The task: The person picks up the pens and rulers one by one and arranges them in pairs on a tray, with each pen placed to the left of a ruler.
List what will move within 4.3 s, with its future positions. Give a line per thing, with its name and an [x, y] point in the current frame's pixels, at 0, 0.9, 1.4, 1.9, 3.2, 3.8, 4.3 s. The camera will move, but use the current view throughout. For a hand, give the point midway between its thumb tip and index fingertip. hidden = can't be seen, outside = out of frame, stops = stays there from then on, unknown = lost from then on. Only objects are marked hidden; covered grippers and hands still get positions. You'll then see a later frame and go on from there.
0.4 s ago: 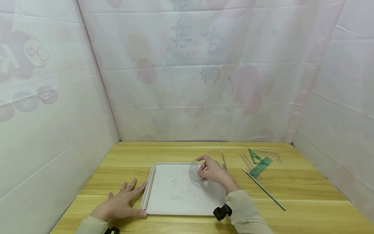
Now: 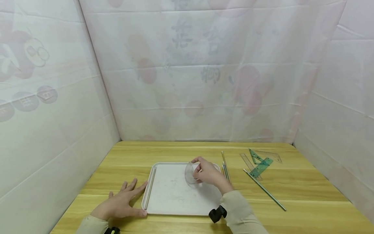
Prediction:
clear plastic protractor: [191, 173] [179, 180] [174, 183] [169, 186] [161, 189] stops
right hand: [198, 171] [188, 177] [183, 180] [178, 182] [170, 185] [168, 187] [168, 189]

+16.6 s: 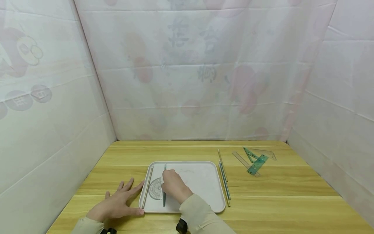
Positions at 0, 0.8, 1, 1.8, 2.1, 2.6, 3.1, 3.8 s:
right hand: [169, 186] [168, 186] [168, 183] [176, 173] [180, 171] [190, 167] unknown

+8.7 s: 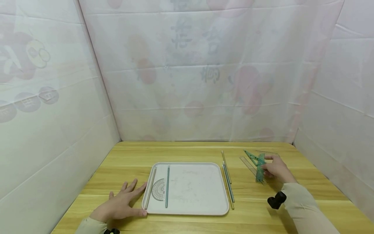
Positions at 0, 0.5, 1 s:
teal straight ruler: [261, 168] [257, 166] [250, 163]
right hand: [271, 163] [267, 159] [260, 156]

